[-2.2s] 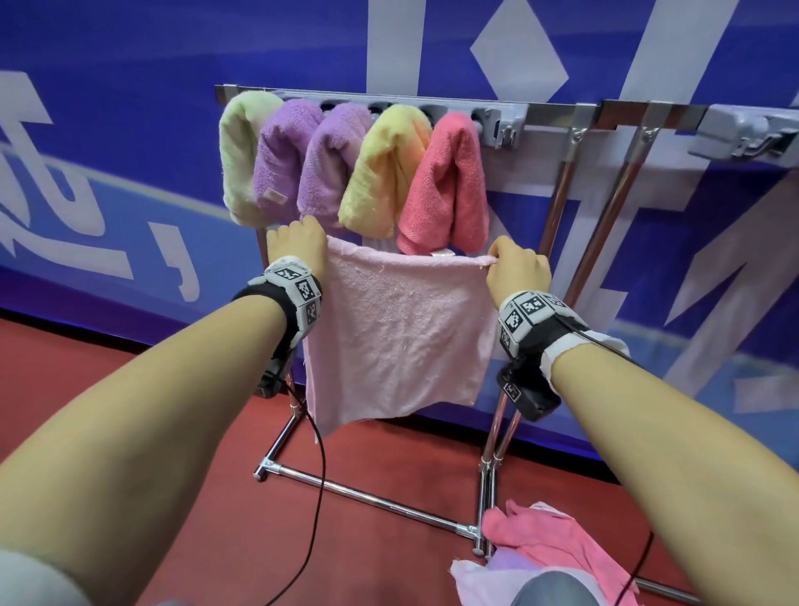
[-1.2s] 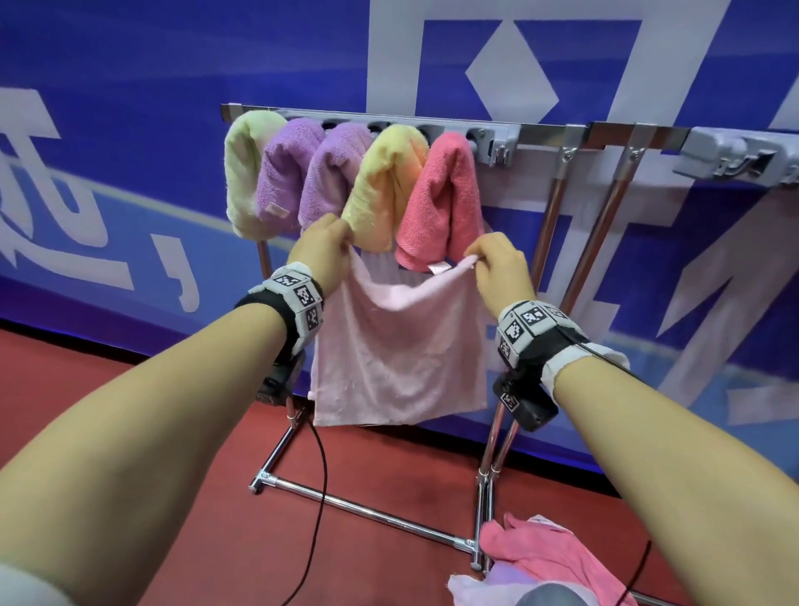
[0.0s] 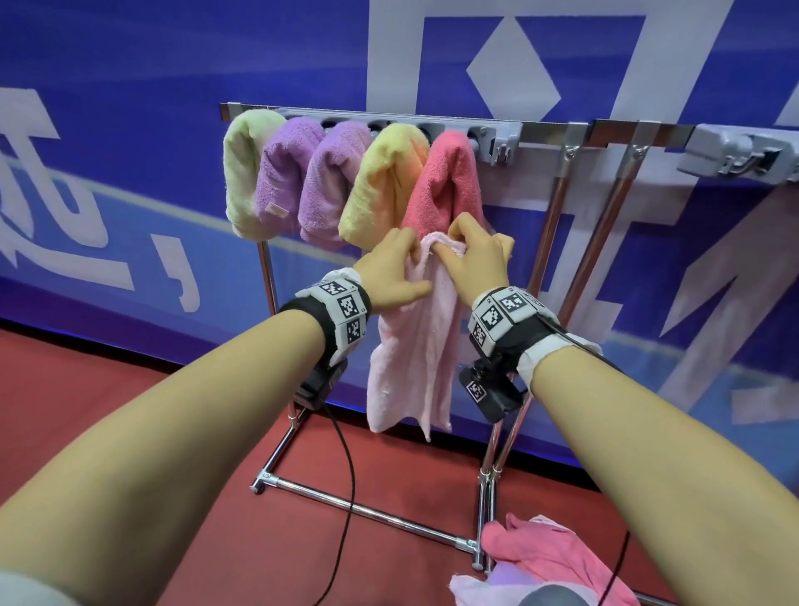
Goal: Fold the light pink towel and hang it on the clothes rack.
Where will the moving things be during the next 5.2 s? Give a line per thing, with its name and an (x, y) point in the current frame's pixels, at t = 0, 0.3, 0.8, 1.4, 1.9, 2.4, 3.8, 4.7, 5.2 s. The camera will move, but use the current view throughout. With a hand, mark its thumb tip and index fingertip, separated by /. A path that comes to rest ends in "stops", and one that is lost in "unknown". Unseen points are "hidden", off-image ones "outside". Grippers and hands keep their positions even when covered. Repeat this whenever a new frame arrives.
light pink towel: (416, 337) (438, 337) (401, 336) (409, 348) (412, 351) (415, 341) (435, 294) (432, 274) (476, 272)
left hand: (430, 283)/(414, 260) (390, 269)/(395, 255) (368, 258)/(386, 243) (379, 253)/(391, 239) (370, 251)/(384, 249) (425, 238)/(406, 213) (429, 265)/(420, 265) (421, 260)/(412, 231) (481, 208)/(473, 225)
right hand: (434, 236)/(446, 243) (449, 228)/(464, 233) (450, 251)/(470, 266) (465, 262)/(431, 252) (440, 263)/(420, 261) (426, 246)/(425, 220) (498, 198)/(490, 187) (477, 223)/(465, 213) (525, 237)/(508, 219)

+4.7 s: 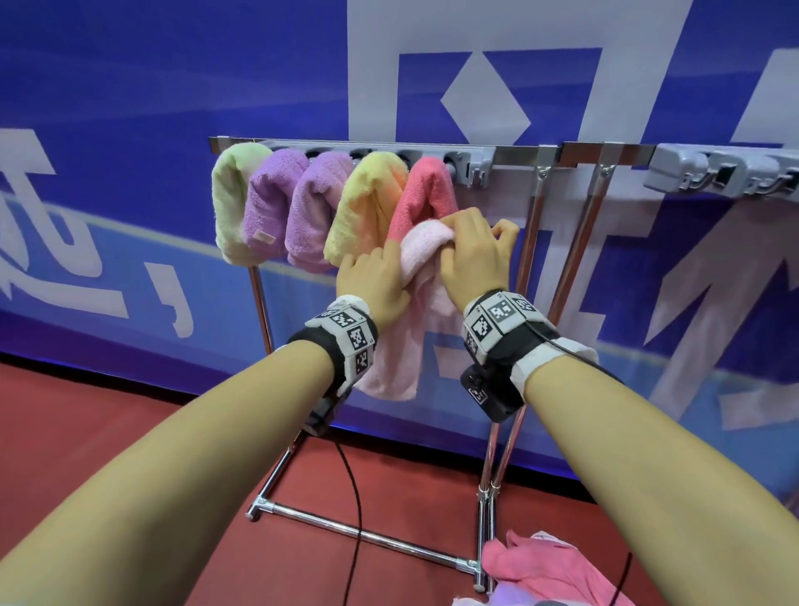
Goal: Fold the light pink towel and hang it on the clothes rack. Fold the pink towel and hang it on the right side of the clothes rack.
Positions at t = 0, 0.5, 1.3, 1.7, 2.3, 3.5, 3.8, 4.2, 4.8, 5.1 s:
light pink towel: (412, 294) (447, 292) (466, 226) (470, 229) (471, 231) (473, 230) (472, 230) (472, 225) (470, 232) (470, 232)
left hand: (401, 281)/(393, 253) (454, 230)/(449, 246) (471, 190)/(466, 190) (468, 170)/(464, 181) (457, 204)/(461, 166) (463, 195)/(467, 174) (466, 199)/(458, 182) (461, 223)/(465, 161) (465, 248)/(456, 233) (466, 309)/(456, 305)
right hand: (451, 245)/(440, 235) (499, 256)/(482, 239) (526, 197)/(515, 157) (505, 198)/(480, 174) (494, 202)/(496, 187) (500, 219)/(491, 167) (496, 211)/(493, 165) (490, 232)/(497, 173) (512, 249)/(505, 242) (513, 303)/(505, 304)

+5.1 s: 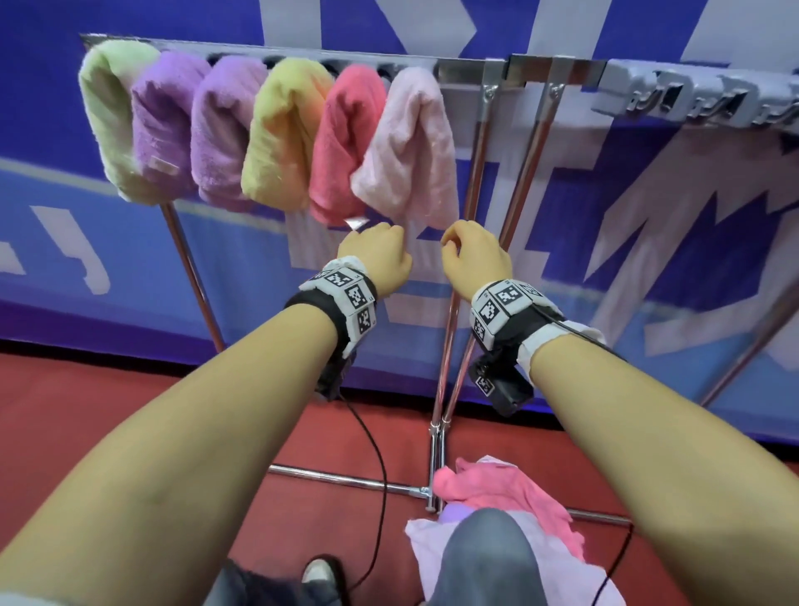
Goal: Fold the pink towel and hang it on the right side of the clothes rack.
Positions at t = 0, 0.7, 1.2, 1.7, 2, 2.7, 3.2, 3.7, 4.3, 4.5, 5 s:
bright pink towel: (499, 492) (499, 492) (495, 475) (497, 477) (482, 450) (483, 374) (472, 329) (474, 322) (457, 328) (453, 303) (468, 327)
left hand: (403, 247)/(393, 243) (445, 389)/(442, 387) (460, 455)/(460, 454) (465, 476)/(466, 472) (467, 429)/(465, 430) (469, 313)/(467, 311) (430, 253)/(425, 249) (477, 268)/(475, 262) (448, 207)/(441, 223) (432, 207)/(420, 216) (420, 234)/(407, 234)
right hand: (453, 238)/(445, 240) (477, 389)/(473, 391) (487, 462)/(481, 456) (480, 469)/(476, 466) (485, 426)/(481, 425) (510, 341)/(503, 330) (539, 269)/(520, 254) (522, 238)/(496, 227) (454, 290)/(457, 288) (485, 268)/(482, 274) (532, 234)/(518, 234)

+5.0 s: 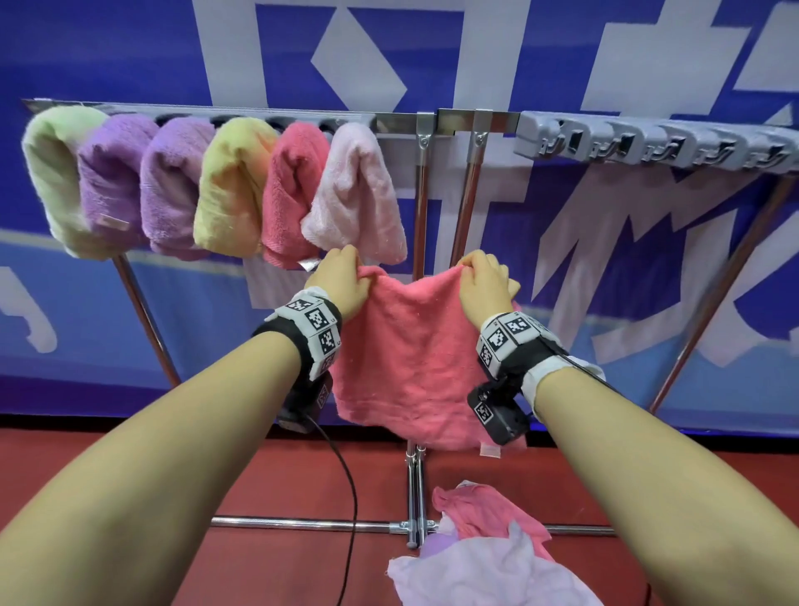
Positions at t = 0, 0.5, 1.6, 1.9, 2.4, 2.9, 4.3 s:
bright pink towel: (412, 356) (397, 352) (409, 362) (419, 348) (410, 375) (393, 341) (410, 348)
left hand: (368, 272)/(357, 272) (381, 284)/(371, 264) (385, 259)/(377, 263) (389, 240)/(389, 242) (380, 244)/(395, 249) (394, 253)/(391, 256) (305, 248)/(314, 240)
right hand: (469, 265)/(458, 265) (454, 268)/(442, 269) (408, 264)/(408, 273) (413, 261)/(415, 272) (453, 276)/(431, 259) (427, 275)/(425, 272) (518, 261)/(515, 250)

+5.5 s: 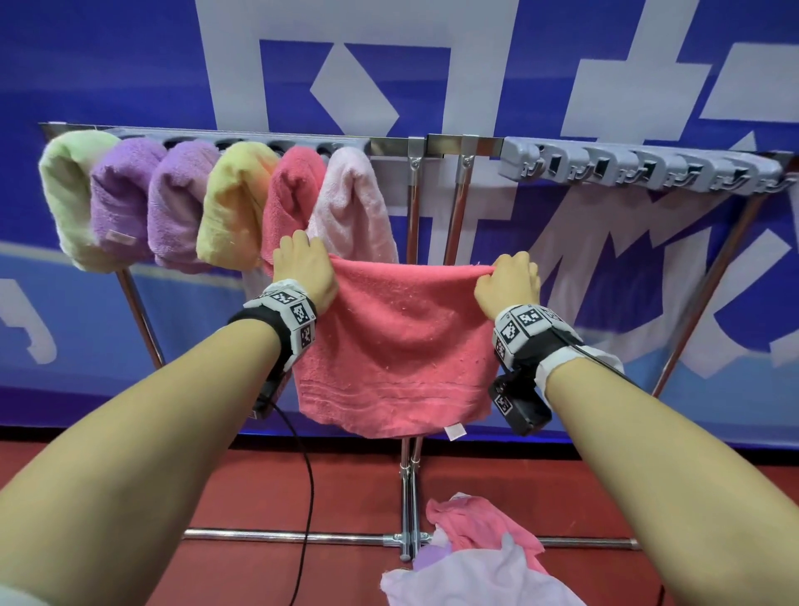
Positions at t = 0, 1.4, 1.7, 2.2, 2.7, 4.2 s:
bright pink towel: (397, 346) (403, 365) (399, 349) (401, 354) (406, 347) (400, 351)
left hand: (316, 266)/(313, 253) (358, 274)/(374, 273) (386, 252)/(396, 244) (397, 260)/(399, 251) (392, 253)/(390, 248) (381, 284)/(367, 269)
right hand: (497, 276)/(498, 270) (452, 269)/(425, 260) (420, 261)/(412, 259) (415, 273)/(410, 266) (430, 255)/(421, 252) (461, 291)/(438, 278)

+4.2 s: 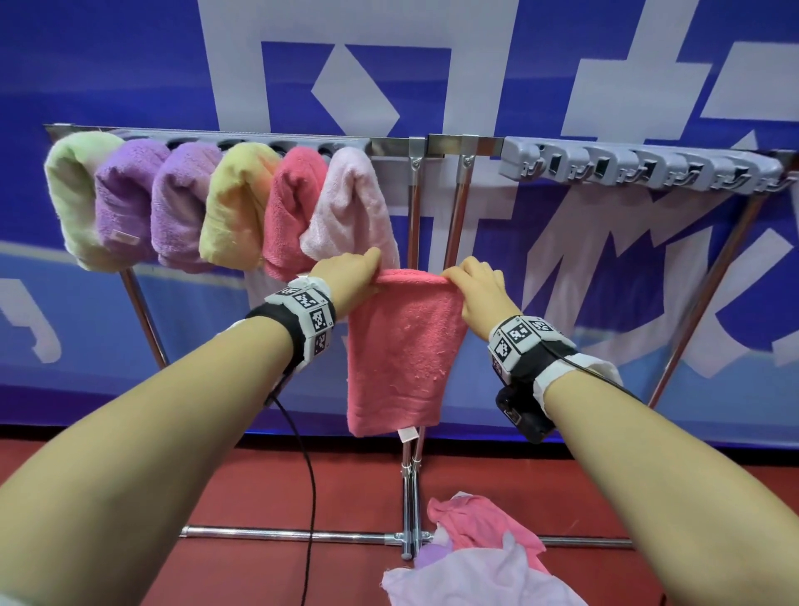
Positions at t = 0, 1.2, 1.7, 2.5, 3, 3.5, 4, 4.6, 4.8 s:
bright pink towel: (401, 350) (401, 360) (412, 350) (412, 360) (421, 339) (396, 335) (420, 306) (454, 283) (490, 251)
left hand: (382, 283)/(368, 268) (376, 268)/(388, 267) (381, 264)/(393, 264) (414, 289)/(422, 258) (421, 285)/(401, 251) (406, 272)/(403, 267) (415, 269)/(401, 258) (443, 248)/(451, 238) (474, 236)/(495, 200)
right hand: (461, 290)/(438, 277) (436, 281)/(402, 284) (435, 278)/(400, 287) (425, 283)/(430, 250) (435, 247)/(439, 252) (435, 298)/(424, 254) (493, 244)/(484, 222) (481, 242)/(476, 228) (521, 224)/(513, 201)

